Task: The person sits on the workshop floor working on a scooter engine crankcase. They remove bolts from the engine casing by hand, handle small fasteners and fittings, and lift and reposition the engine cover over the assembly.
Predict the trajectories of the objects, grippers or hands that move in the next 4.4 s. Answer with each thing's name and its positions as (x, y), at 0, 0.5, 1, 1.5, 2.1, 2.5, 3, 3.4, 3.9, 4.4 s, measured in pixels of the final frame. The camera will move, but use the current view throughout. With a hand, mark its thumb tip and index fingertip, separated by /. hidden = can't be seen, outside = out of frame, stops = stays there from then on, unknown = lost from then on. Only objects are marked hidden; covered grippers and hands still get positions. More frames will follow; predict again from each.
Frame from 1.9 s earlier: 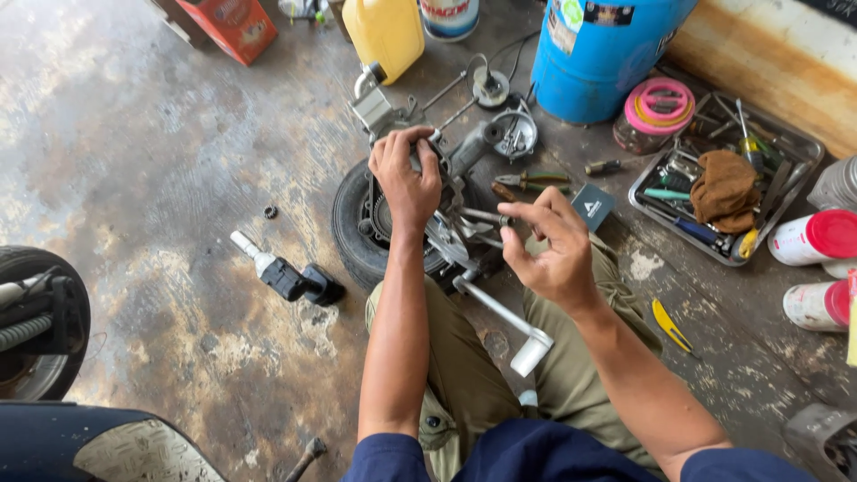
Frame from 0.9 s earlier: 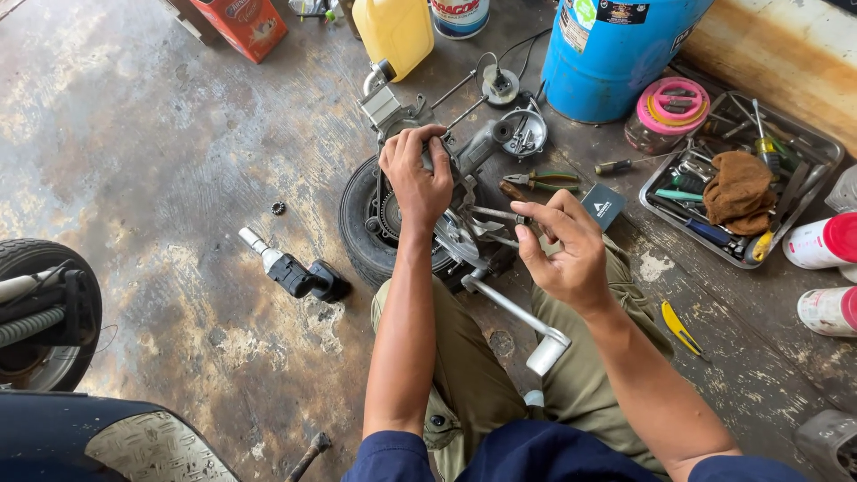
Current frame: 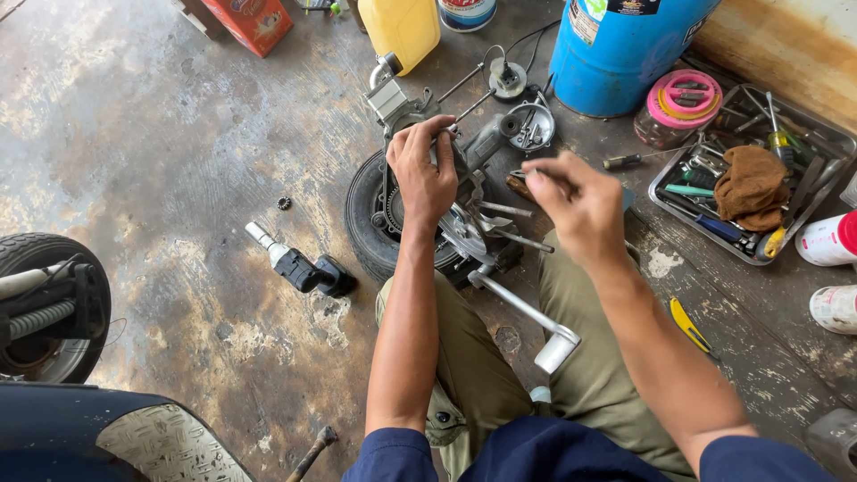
left hand: (446, 135)/(453, 119) (485, 160)/(462, 125) (459, 143)/(445, 127) (454, 142)/(441, 127) stops
right hand: (529, 175)/(521, 167) (460, 132)/(460, 137) (481, 132)/(459, 137) (555, 176)/(523, 173) (552, 209)/(554, 186) (549, 202)/(551, 186) (543, 208)/(552, 199) (551, 216)/(557, 203) (544, 236)/(575, 217) (523, 236)/(550, 220)

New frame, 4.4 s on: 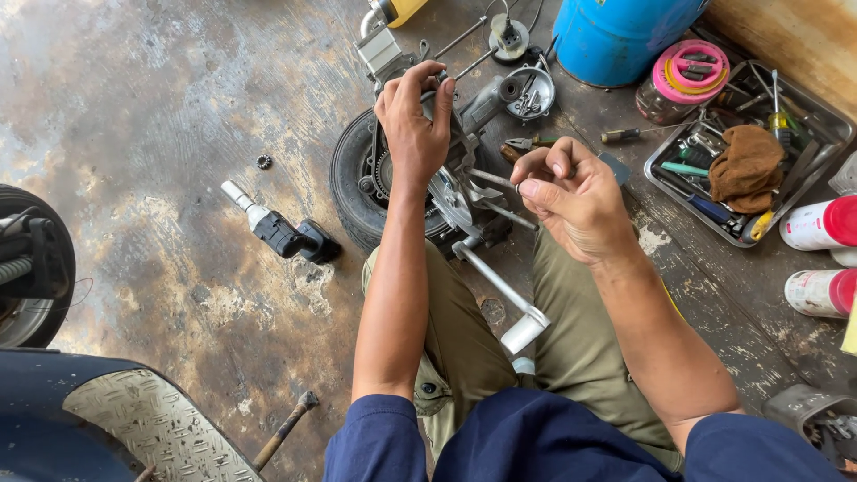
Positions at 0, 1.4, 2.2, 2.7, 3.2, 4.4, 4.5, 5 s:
grey crankcase half with kick-start lever: (449, 169) (456, 152) (442, 143) stops
small steel nut: hidden hidden (507, 140) (512, 157) (516, 173) stops
small steel hex nut: hidden hidden hidden (534, 137) (542, 177) stops
left hand: (455, 84)/(441, 67) (448, 109)/(454, 89) (498, 140)/(525, 144) (497, 145)/(525, 126) (509, 186)/(516, 156) (514, 183)/(518, 161) (514, 182)/(516, 162) (525, 178)/(524, 162)
right hand: (533, 193)/(563, 176) (516, 186)/(552, 196) (581, 142)/(580, 174) (537, 140)/(527, 130) (543, 185)/(539, 171) (530, 189)/(532, 166) (530, 186)/(534, 165) (529, 180)/(536, 162)

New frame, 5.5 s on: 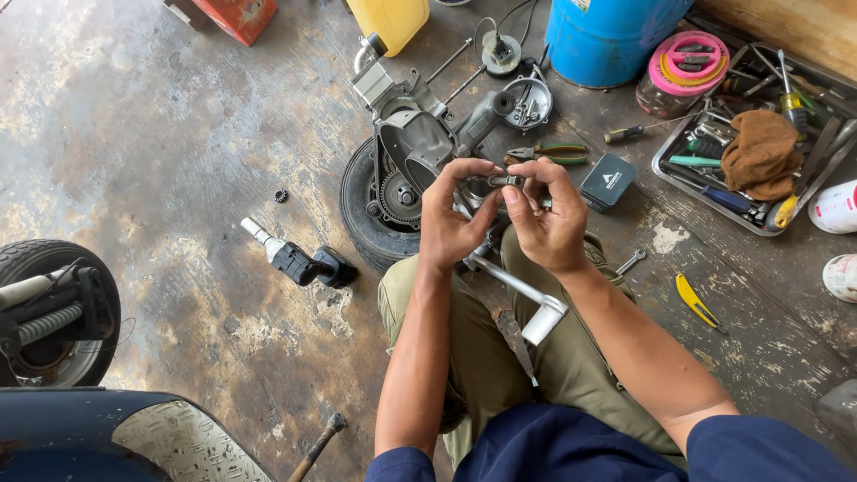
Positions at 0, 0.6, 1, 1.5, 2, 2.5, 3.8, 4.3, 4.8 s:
grey crankcase half with kick-start lever: (424, 163) (417, 164) (414, 166) (407, 170) stops
small steel hex nut: (516, 181) (507, 180) (506, 178) stops
right hand: (505, 186)/(508, 170) (494, 185)/(496, 169) (496, 184)/(499, 167) (532, 178)/(516, 177) (503, 194)/(498, 166) (509, 191)/(501, 169) (536, 179)/(511, 180) (543, 172)/(555, 168) (563, 166)/(553, 151)

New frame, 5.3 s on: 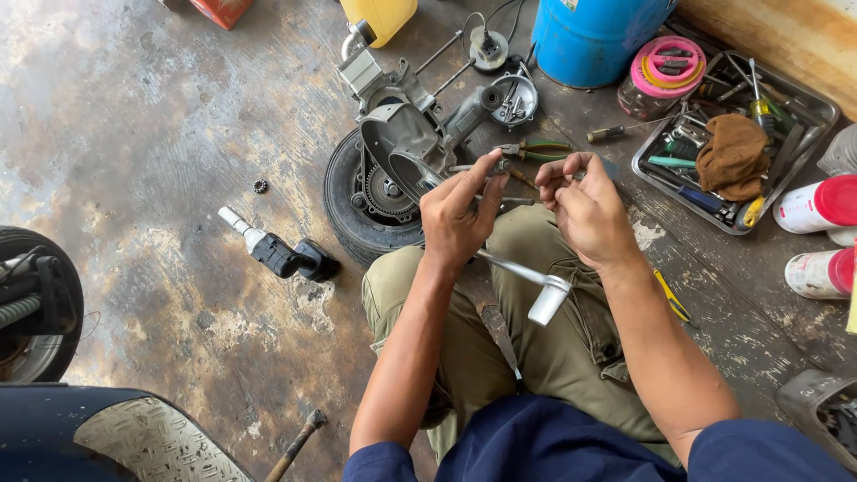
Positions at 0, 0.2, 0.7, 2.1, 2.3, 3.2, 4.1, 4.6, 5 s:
left hand: (502, 176)/(500, 151) (508, 185)/(499, 145) (523, 206)/(507, 143) stops
right hand: (557, 196)/(568, 168) (560, 185)/(582, 170) (582, 184)/(609, 164) (546, 197)/(586, 187) (541, 199)/(577, 188) (534, 206)/(569, 210) (536, 203)/(543, 189) stops

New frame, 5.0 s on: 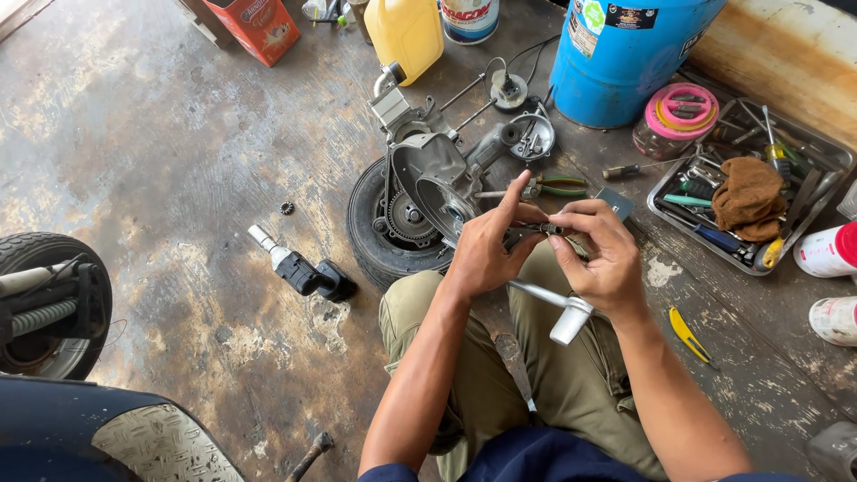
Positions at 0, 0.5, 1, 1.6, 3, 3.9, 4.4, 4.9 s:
right hand: (551, 237)/(554, 223) (546, 235)/(558, 223) (544, 231)/(556, 220) (545, 230)/(552, 221) (556, 235)/(553, 225) (561, 234)/(556, 224) (547, 232)/(577, 236) (596, 206)/(569, 223)

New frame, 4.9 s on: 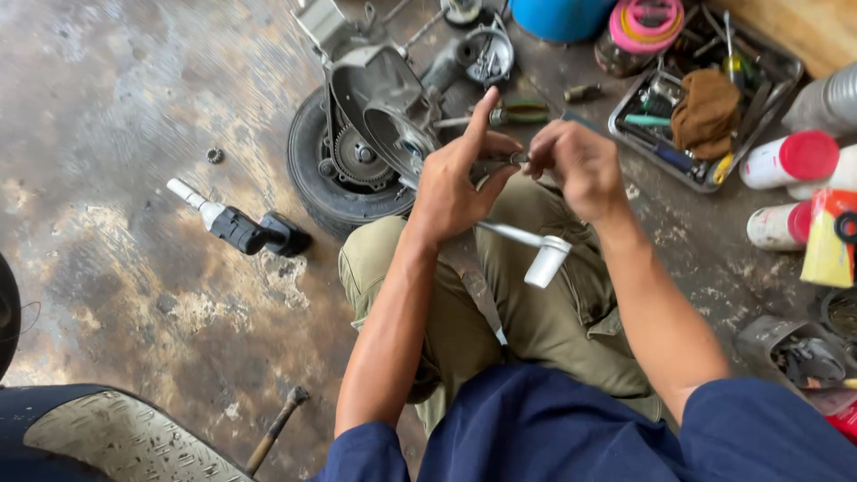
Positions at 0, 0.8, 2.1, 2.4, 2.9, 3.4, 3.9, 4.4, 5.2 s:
grey crankcase half with kick-start lever: (388, 115) (435, 78) (428, 51) (426, 61) (395, 87) (394, 95) (399, 96) (398, 95) (390, 96)
small steel hex nut: (497, 118) (445, 107) (481, 82) (481, 83) (486, 101) (493, 109) (490, 112) (495, 111) (500, 107)
small steel nut: (517, 159) (482, 152) (509, 124) (508, 130) (509, 148) (515, 156) stops
dark round steel nut: hidden hidden (547, 100) (581, 111) (552, 148) (550, 152) (567, 145) (566, 139) (530, 156)
left hand: (513, 166)/(489, 92) (481, 154)/(446, 73) (500, 130)/(482, 49) (505, 134)/(482, 52) (505, 154)/(485, 71) (505, 164)/(487, 80) (508, 165)/(488, 83) (509, 164)/(489, 82) (514, 163)/(493, 77)
right hand: (561, 132)/(531, 153) (614, 109)/(599, 113) (545, 107)/(553, 85) (572, 110)/(581, 100) (542, 153)/(552, 132) (551, 153)/(554, 144) (558, 154)/(585, 152) (558, 141)/(563, 129) (533, 159)/(529, 143)

